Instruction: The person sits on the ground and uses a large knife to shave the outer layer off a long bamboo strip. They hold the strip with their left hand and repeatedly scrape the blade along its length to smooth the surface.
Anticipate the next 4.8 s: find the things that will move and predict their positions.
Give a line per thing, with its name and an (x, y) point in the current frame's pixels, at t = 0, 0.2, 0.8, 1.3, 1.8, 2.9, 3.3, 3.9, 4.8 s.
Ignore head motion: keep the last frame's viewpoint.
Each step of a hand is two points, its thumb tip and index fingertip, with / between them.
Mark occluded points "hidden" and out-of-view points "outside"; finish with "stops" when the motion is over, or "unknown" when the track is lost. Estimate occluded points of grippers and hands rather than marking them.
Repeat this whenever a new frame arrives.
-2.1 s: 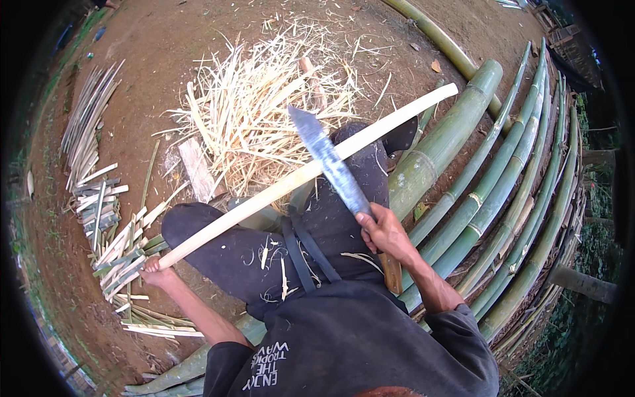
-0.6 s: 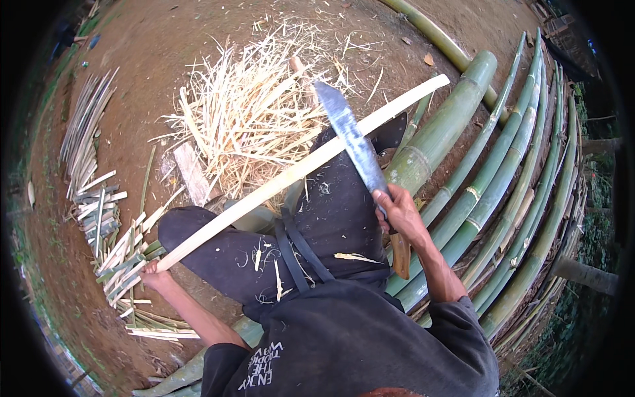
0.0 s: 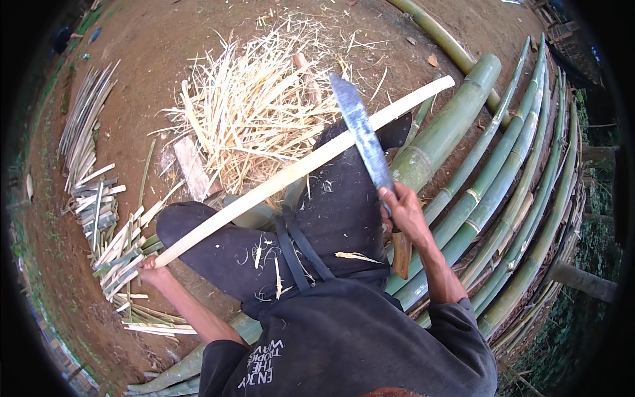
large knife with wooden handle: (377, 165) (382, 162) (379, 165) (319, 201) (354, 175) (384, 169) (368, 173) (408, 152) (401, 157)
right hand: (384, 186)/(384, 193) (381, 187)/(381, 195) (373, 192)/(375, 203) (341, 220)/(347, 228) (366, 198)/(368, 207) (379, 192)/(380, 204) (362, 199)/(364, 211) (407, 166)/(406, 176) (395, 180)/(395, 188)

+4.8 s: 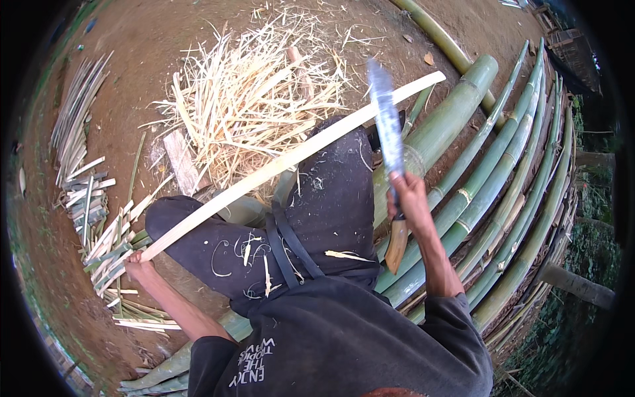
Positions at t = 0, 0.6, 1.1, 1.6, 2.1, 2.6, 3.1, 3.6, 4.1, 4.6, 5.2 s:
large knife with wooden handle: (393, 155) (368, 169) (296, 221) (388, 150) (394, 152) (356, 175) (361, 170) (302, 199) (298, 204) (377, 157) (388, 147)
long pale bamboo strip: (286, 161) (282, 163) (284, 162) (286, 161) (285, 161) (284, 163) (285, 160) (274, 158) (276, 152) (288, 155) (287, 160)
left hand: (126, 257)/(129, 265) (127, 254)/(130, 260) (126, 255)/(130, 259) (125, 255)/(129, 259) (122, 255)/(127, 261) (124, 253)/(128, 258) (126, 254)/(130, 258) (122, 254)/(128, 255) (122, 250)/(126, 250) (121, 254)/(128, 257) (121, 256)/(130, 261)
right hand: (387, 178)/(386, 187) (365, 194)/(365, 205) (319, 234)/(327, 241) (394, 165)/(393, 175) (387, 173)/(386, 184) (360, 193)/(362, 205) (355, 195)/(356, 207) (319, 225)/(327, 236) (319, 225)/(326, 235) (383, 173)/(382, 179) (380, 167)/(380, 179)

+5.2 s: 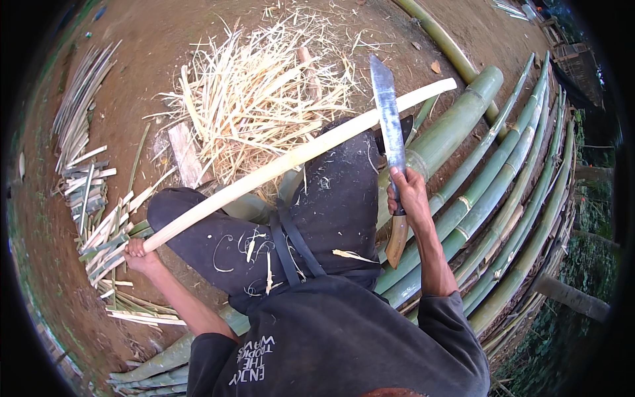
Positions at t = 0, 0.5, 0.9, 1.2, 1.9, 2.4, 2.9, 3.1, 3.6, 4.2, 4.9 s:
large knife with wooden handle: (395, 152) (348, 178) (360, 172) (326, 192) (421, 143) (399, 153) (402, 154) (384, 160) (370, 164) (391, 159) (292, 219)
right hand: (387, 171)/(385, 182) (357, 196)/(359, 206) (355, 199)/(358, 209) (338, 214)/(342, 224) (413, 159)/(408, 168) (399, 170)/(396, 179) (399, 170)/(399, 182) (388, 175)/(388, 187) (374, 186)/(371, 196) (381, 180)/(379, 192) (312, 235)/(322, 244)

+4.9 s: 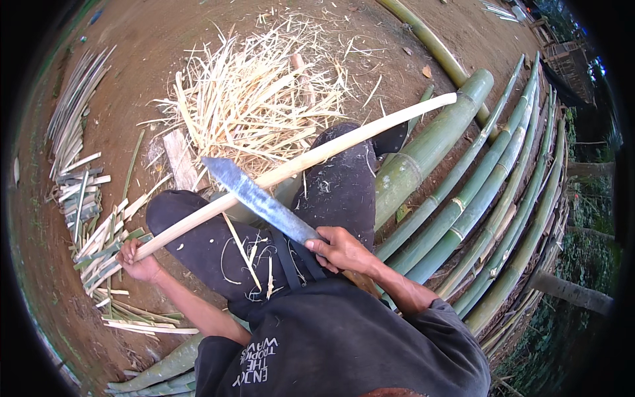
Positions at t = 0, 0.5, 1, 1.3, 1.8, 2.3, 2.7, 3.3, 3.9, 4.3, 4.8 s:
large knife with wooden handle: (291, 224) (399, 155) (402, 155) (374, 168) (375, 168) (351, 185) (374, 172) (307, 206) (401, 153) (386, 160) (362, 169)
long pale bamboo strip: (287, 170) (294, 167) (294, 168) (293, 168) (290, 169) (291, 173) (295, 175) (296, 165) (295, 160) (292, 161) (288, 162)
right hand: (311, 239)/(320, 248) (402, 169)/(402, 180) (398, 173)/(397, 186) (379, 186)/(378, 196) (370, 192)/(369, 205) (362, 209)/(363, 219) (377, 195)/(378, 207) (329, 223)/(336, 231) (398, 170)/(394, 179) (385, 180)/(382, 190) (369, 191)/(369, 201)

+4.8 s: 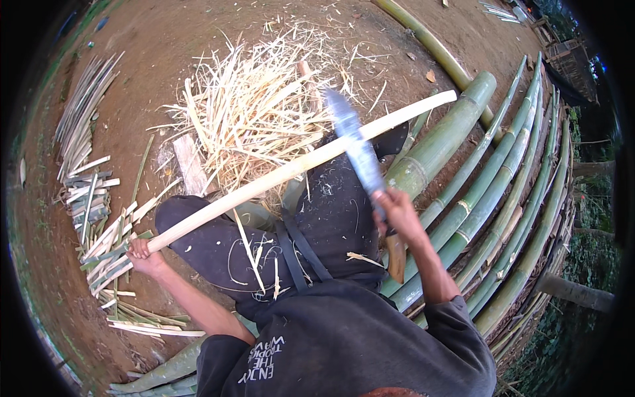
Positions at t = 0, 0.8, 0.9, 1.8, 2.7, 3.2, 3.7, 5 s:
large knife with wooden handle: (368, 172) (345, 187) (376, 169) (357, 177) (354, 180) (312, 214) (352, 186) (406, 156)
long pale bamboo strip: (297, 167) (299, 168) (298, 168) (296, 168) (296, 167) (295, 169) (292, 170) (277, 182)
left hand: (123, 246)/(130, 251) (122, 243)/(129, 247) (122, 245)/(130, 250) (123, 247)/(128, 251) (123, 243)/(128, 245) (122, 242)/(127, 245) (125, 242)/(130, 246) (95, 246)/(96, 254)
right hand: (376, 192)/(375, 202) (358, 206)/(361, 217) (381, 189)/(381, 200) (363, 197)/(363, 209) (367, 194)/(369, 204) (334, 226)/(339, 235) (356, 206)/(358, 218) (409, 171)/(406, 183)

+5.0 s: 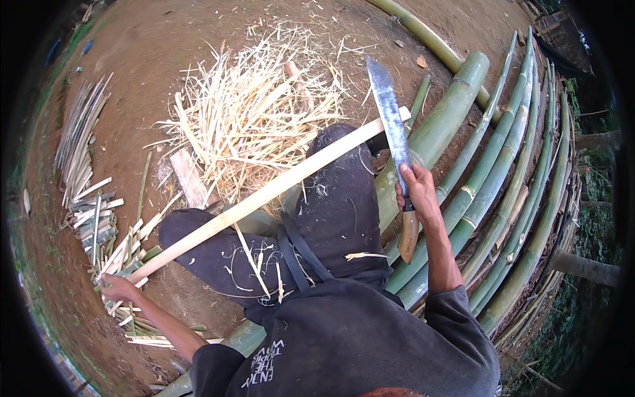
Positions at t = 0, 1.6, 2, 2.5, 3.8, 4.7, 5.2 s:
large knife with wooden handle: (400, 149) (340, 193) (345, 189) (306, 219) (408, 153) (344, 189) (362, 173)
long pale bamboo strip: (277, 186) (255, 203) (254, 204) (256, 203) stops
left hand: (105, 266)/(108, 274) (222, 206)/(216, 225) (220, 205)/(215, 225) (223, 203)/(216, 223) (235, 220)/(216, 226) stops
right hand: (404, 164)/(403, 177) (354, 208)/(357, 219) (350, 210)/(354, 220) (323, 236)/(329, 244) (406, 167)/(406, 178) (355, 208)/(359, 218) (366, 193)/(367, 204)

